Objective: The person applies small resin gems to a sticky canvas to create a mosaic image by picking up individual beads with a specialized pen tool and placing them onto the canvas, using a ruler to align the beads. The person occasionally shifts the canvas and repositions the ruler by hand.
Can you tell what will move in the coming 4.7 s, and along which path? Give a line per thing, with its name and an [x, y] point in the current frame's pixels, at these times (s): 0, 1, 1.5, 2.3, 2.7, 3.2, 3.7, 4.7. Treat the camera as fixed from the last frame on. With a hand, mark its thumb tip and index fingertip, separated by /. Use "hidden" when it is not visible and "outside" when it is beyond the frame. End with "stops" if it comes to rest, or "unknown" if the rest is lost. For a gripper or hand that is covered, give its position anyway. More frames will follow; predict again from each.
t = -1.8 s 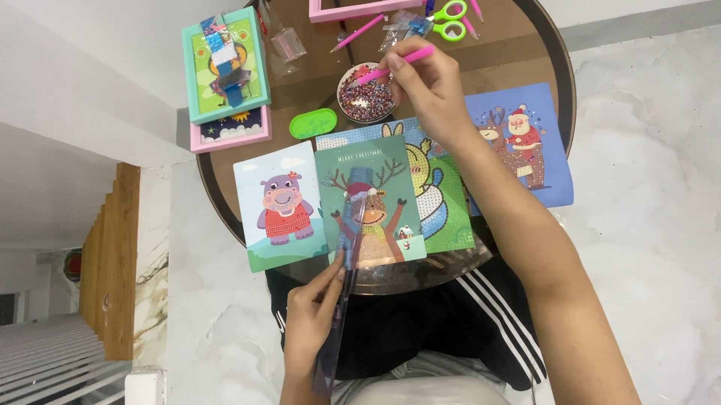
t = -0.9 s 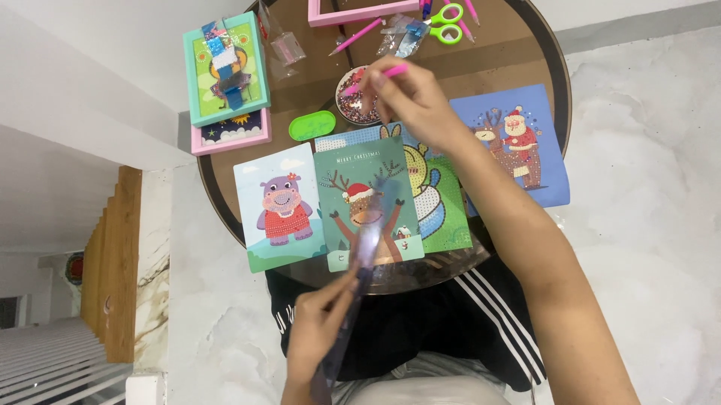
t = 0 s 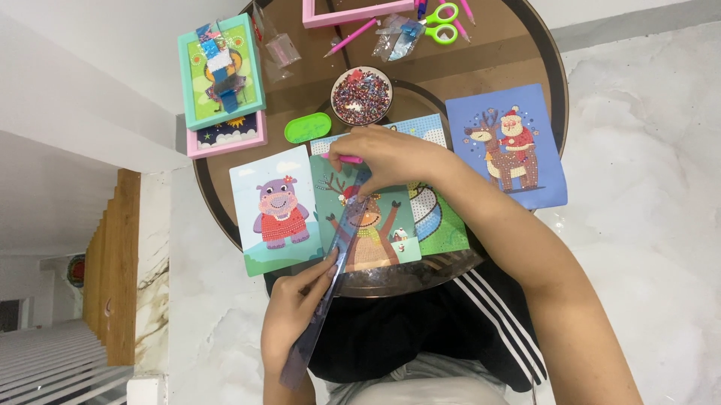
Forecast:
pink gem applicator pen: [347, 159] [347, 90] [398, 47] [399, 54] [396, 57] [388, 69] [389, 67] [392, 60]
translucent purple ruler: [329, 276] [302, 263] [289, 232] [307, 229] stops
left hand: [330, 277]/[334, 256] [298, 268]/[287, 242] [288, 249]/[278, 226] [303, 242]/[302, 229] stops
right hand: [367, 200]/[346, 171] [350, 131]/[348, 105] [391, 54]/[381, 37] [391, 57]/[383, 50] [394, 61]/[385, 54] [385, 75]/[382, 73] stops

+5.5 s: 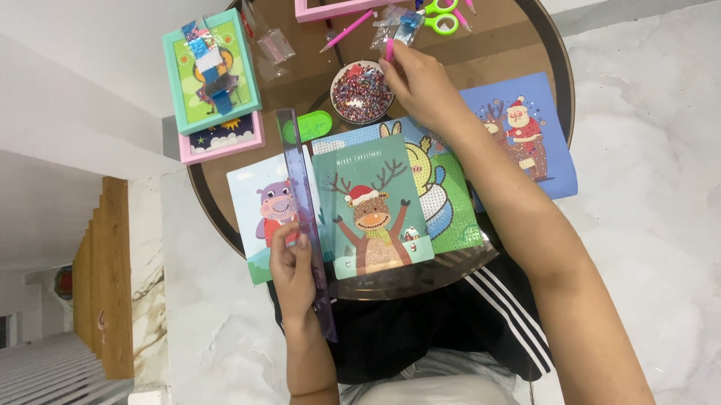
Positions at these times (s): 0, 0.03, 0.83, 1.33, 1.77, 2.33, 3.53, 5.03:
pink gem applicator pen: [389, 52] [389, 51] [394, 58] [400, 57] [401, 54] [374, 87] [363, 150] [363, 152]
right hand: [384, 65]/[387, 67] [384, 66]/[387, 67] [389, 67]/[386, 64] [396, 56]/[391, 54] [398, 52]/[392, 46] [372, 83]/[366, 86] [364, 158]/[356, 166] [361, 160]/[353, 170]

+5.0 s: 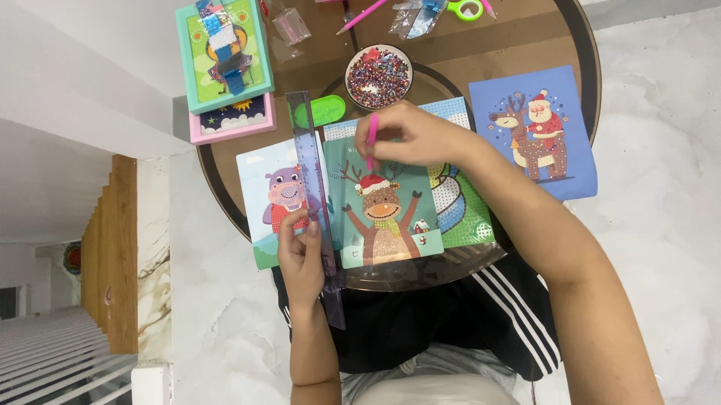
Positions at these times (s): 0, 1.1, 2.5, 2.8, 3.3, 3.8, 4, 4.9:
pink gem applicator pen: [372, 141] [366, 168] [454, 213] [449, 245] [439, 268] stops
right hand: [369, 150]/[361, 159] [370, 176]/[364, 187] [452, 218]/[439, 225] [442, 250]/[429, 251] [434, 269]/[421, 261] [431, 271]/[420, 267] stops

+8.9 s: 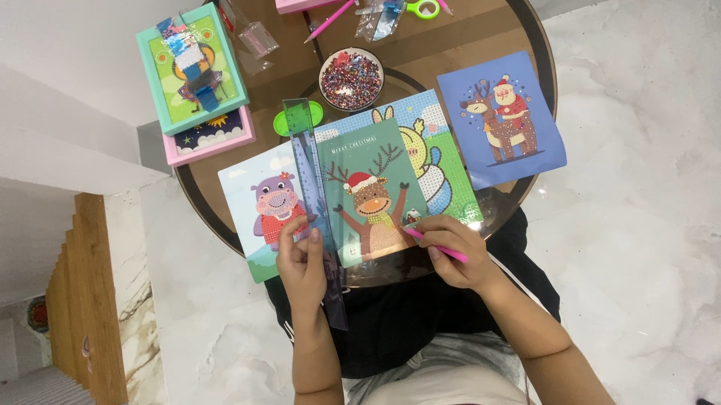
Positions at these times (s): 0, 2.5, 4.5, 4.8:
pink gem applicator pen: [435, 245] outside outside outside
translucent purple ruler: [318, 214] [386, 90] [383, 86] [369, 81]
left hand: [313, 231]/[310, 216] [582, 322]/[604, 316] outside [552, 361]/[568, 357]
right hand: [433, 244]/[420, 245] outside outside outside

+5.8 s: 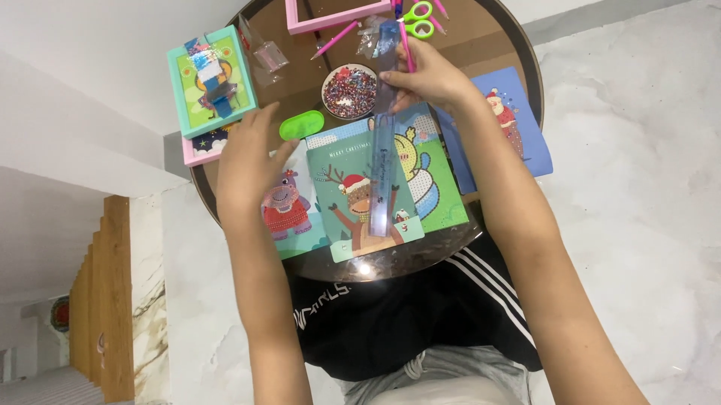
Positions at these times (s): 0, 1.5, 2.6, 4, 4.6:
pink gem applicator pen: [407, 47] [457, 22] [454, 15] [421, 50] [382, 85]
translucent purple ruler: [384, 128] [372, 169] stops
green oval plastic tray: [302, 125] [302, 125] [302, 125] [311, 113] [362, 141]
left hand: [295, 146]/[277, 107] [318, 222]/[305, 198] [289, 163]/[282, 122] [311, 130]/[296, 92] [357, 163]/[352, 108]
right hand: [385, 75]/[398, 63] [426, 15]/[435, 13] [441, 4]/[423, 2] [432, 10]/[408, 25] [370, 85]/[372, 92]

